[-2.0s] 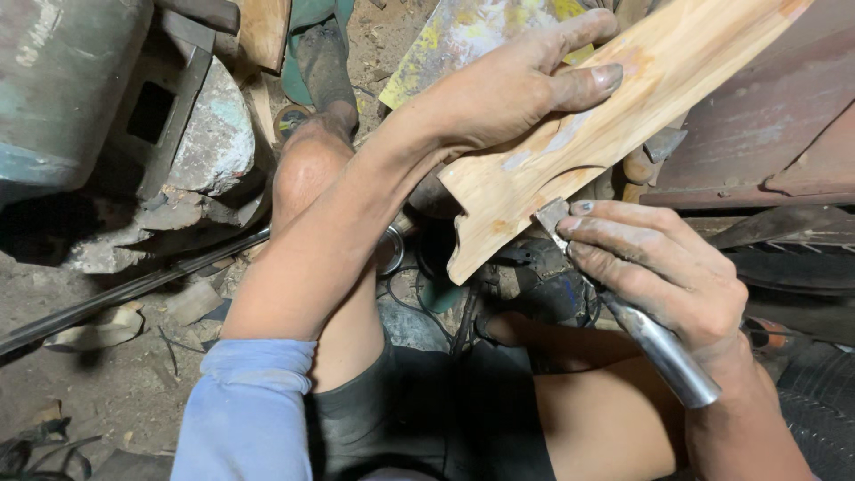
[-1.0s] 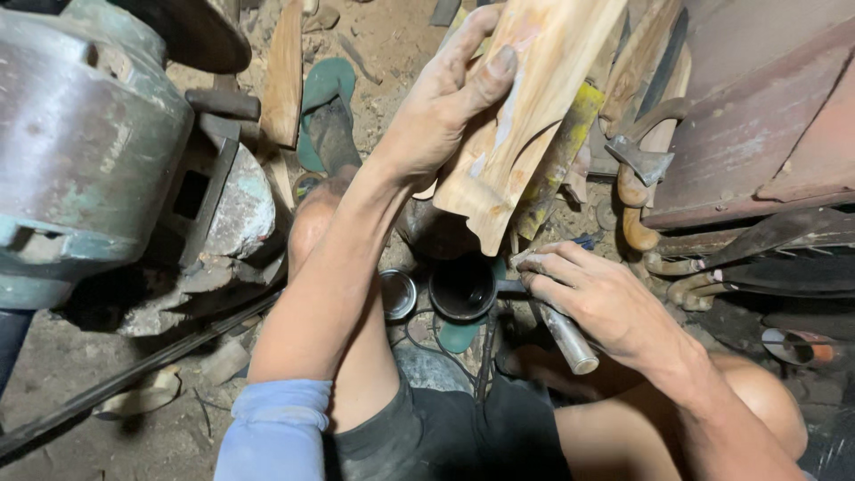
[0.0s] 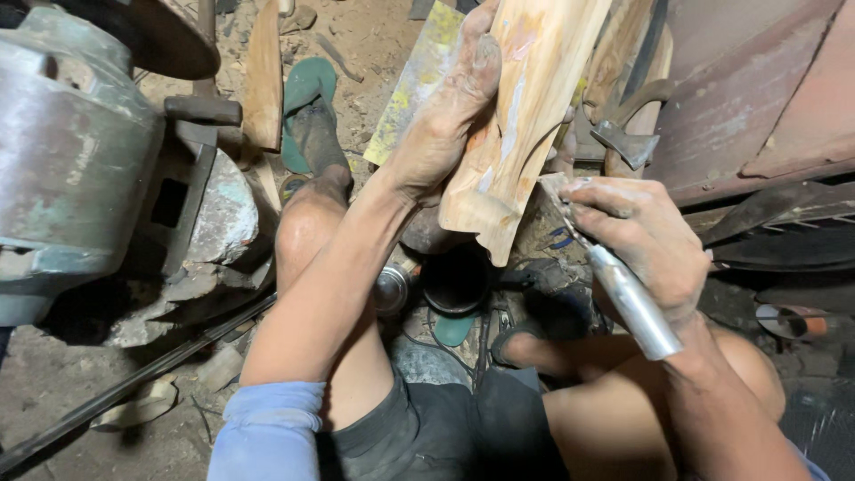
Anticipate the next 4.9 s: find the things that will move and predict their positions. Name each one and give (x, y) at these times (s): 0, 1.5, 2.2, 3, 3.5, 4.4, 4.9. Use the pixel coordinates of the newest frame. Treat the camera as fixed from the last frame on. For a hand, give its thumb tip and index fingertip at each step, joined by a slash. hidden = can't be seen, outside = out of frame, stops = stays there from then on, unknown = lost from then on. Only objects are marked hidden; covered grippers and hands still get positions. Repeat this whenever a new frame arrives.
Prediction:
curved pale wooden sheath piece: (545, 56) (527, 71) (540, 77) (539, 66) (504, 49) (480, 82) (508, 70)
metal-handled putty knife: (608, 270) (545, 298) (576, 292) (575, 301) (637, 264) (737, 205) (731, 214)
left hand: (491, 58)/(511, 4) (466, 43)/(551, 73) (484, 63)/(518, 17) (481, 52)/(517, 17) (446, 30)/outside (436, 69)/(448, 42) (480, 93)/(464, 47)
right hand: (575, 233)/(577, 212) (540, 263)/(541, 248) (526, 285)/(547, 239) (543, 289)/(545, 248) (616, 231)/(615, 218) (685, 173)/(705, 176) (674, 186)/(704, 169)

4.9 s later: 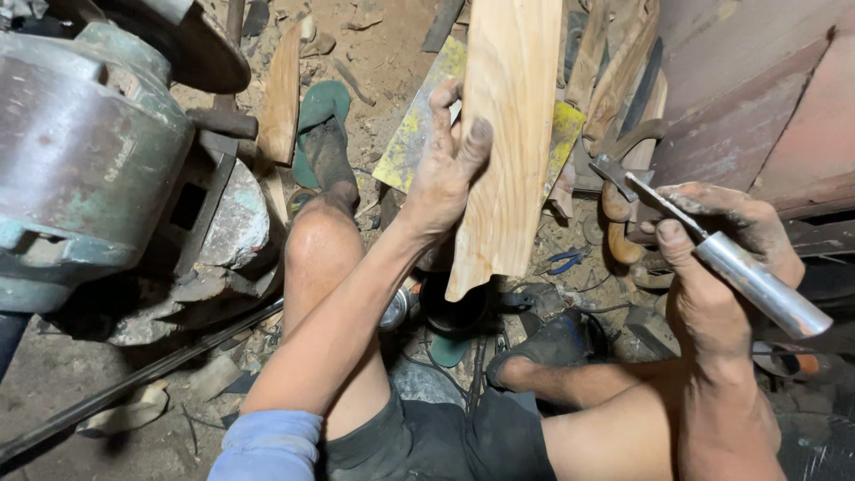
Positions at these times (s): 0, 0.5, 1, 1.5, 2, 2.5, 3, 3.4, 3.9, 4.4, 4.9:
curved pale wooden sheath piece: (510, 107) (552, 166) (568, 189) (566, 179) (559, 198) (496, 163) (432, 128) (437, 121) (447, 136) (446, 138) (471, 134)
metal-handled putty knife: (719, 251) (670, 296) (634, 301) (633, 322) (605, 300) (625, 208) (546, 209) (526, 207) (520, 209) (524, 193) (607, 163)
left hand: (484, 127)/(470, 83) (541, 217)/(516, 137) (551, 243)/(540, 153) (551, 240)/(540, 154) (556, 239)/(546, 156) (498, 190)/(469, 107) (450, 152)/(427, 92) (451, 152)/(429, 93) (464, 159)/(439, 106) (462, 164)/(439, 107) (471, 181)/(449, 113)
right hand: (665, 222)/(693, 208) (635, 260)/(660, 234) (615, 262)/(625, 246) (606, 275)/(618, 262) (599, 253)/(604, 245) (592, 201)/(602, 181) (540, 207)/(539, 199) (527, 212)/(519, 197) (522, 210)/(516, 194) (521, 193)/(516, 184) (580, 164)/(570, 155)

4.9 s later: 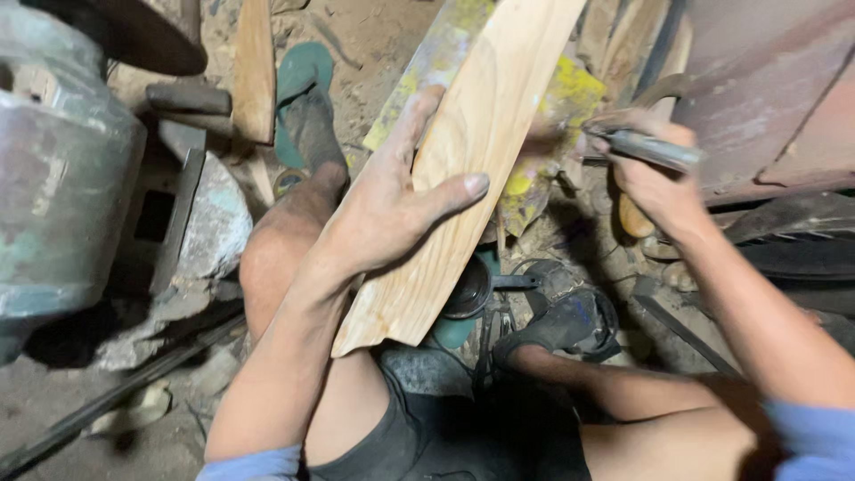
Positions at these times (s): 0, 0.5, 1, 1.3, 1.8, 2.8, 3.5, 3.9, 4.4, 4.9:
curved pale wooden sheath piece: (478, 127) (562, 183) (570, 198) (567, 188) (577, 197) (573, 192) (583, 220) (586, 225) (585, 200) (612, 240)
metal-handled putty knife: (639, 144) (673, 324) (649, 328) (669, 360) (673, 345) (740, 377) (635, 336) (698, 322) (830, 348) (745, 314)
left hand: (479, 191)/(450, 97) (549, 252)/(536, 140) (567, 262)/(555, 171) (564, 256)/(552, 147) (571, 256)/(563, 155) (565, 252)/(556, 145) (582, 277)/(575, 172) (580, 274)/(574, 173) (575, 260)/(563, 137) (591, 293)/(582, 196)
right hand: (606, 145)/(594, 133) (631, 276)/(645, 253) (631, 270)/(636, 256) (631, 303)/(641, 278) (629, 301)/(644, 266) (672, 319)/(692, 288) (617, 281)/(631, 269) (660, 260)/(679, 243) (755, 303)/(803, 250) (710, 258)/(740, 235)

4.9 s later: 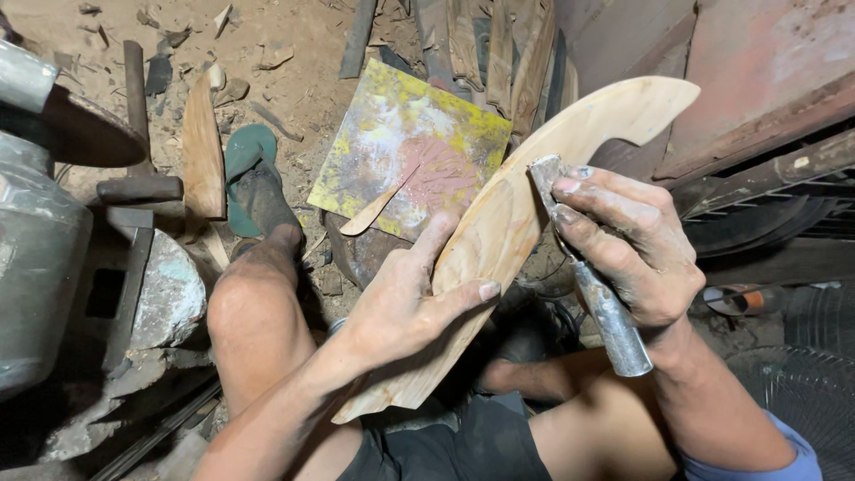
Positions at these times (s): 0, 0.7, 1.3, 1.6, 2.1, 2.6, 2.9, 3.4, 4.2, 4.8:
curved pale wooden sheath piece: (497, 240) (504, 243) (485, 224) (473, 209) (488, 226) (497, 242) (500, 244) (489, 231) (496, 233) (490, 240)
metal-handled putty knife: (588, 274) (631, 285) (654, 296) (711, 239) (642, 247) (636, 257) (622, 259) (693, 261) (670, 251) (654, 250)
left hand: (488, 288)/(469, 210) (499, 289)/(483, 220) (477, 277)/(456, 203) (473, 272)/(455, 199) (483, 289)/(471, 224) (494, 310)/(480, 247) (498, 315)/(482, 248) (486, 302)/(468, 233) stops
right hand: (556, 237)/(563, 213) (591, 243)/(608, 208) (598, 275)/(634, 223) (704, 191)/(720, 165) (619, 197)/(638, 181) (623, 205)/(638, 197) (616, 212)/(627, 204) (670, 208)/(705, 183) (657, 171)/(681, 164) (652, 202)/(669, 182)

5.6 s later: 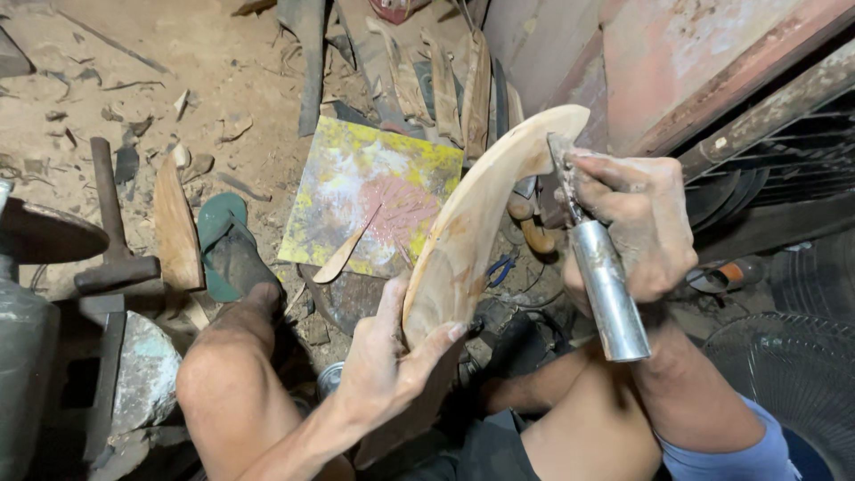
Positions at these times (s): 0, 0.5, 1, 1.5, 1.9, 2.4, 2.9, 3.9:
curved pale wooden sheath piece: (448, 267) (358, 236) (345, 257) (340, 251) (357, 224) (365, 203) (370, 200) (439, 259)
metal-handled putty knife: (592, 247) (583, 237) (576, 229) (570, 222) (570, 231) (572, 224) (566, 226) (558, 304)
left hand: (452, 330)/(425, 278) (301, 236)/(368, 217) (282, 244)/(363, 222) (303, 235)/(318, 205) (397, 262)/(333, 203) (413, 259)/(348, 208) (414, 259)/(346, 209) (447, 311)/(398, 239)
right hand: (587, 197)/(591, 186) (611, 206)/(584, 176) (586, 225)/(574, 210) (538, 221)/(539, 216) (524, 217)/(535, 204) (523, 205)/(540, 196) (521, 211)/(530, 196) (532, 262)/(536, 255)

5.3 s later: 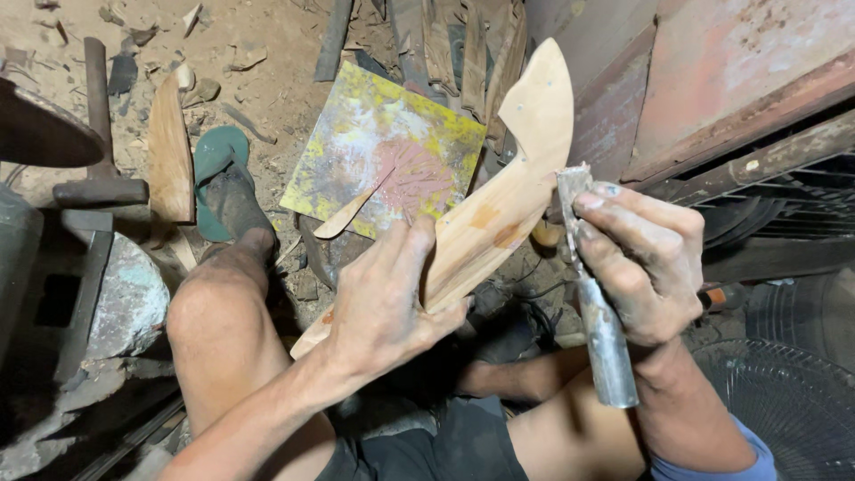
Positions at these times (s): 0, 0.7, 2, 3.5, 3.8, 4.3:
curved pale wooden sheath piece: (465, 251) (466, 242) (405, 216) (351, 186) (354, 186) (368, 176)
metal-handled putty knife: (592, 291) (600, 296) (640, 259) (575, 239) (546, 238) (602, 220)
left hand: (458, 306)/(430, 221) (462, 305)/(429, 213) (417, 240)/(391, 177) (334, 178)/(325, 158) (342, 182)/(335, 166) (326, 179)/(337, 158)
right hand: (568, 236)/(584, 235) (570, 239)/(588, 231) (605, 223)/(604, 205) (527, 227)/(542, 213) (495, 226)/(501, 210) (549, 186)/(559, 169)

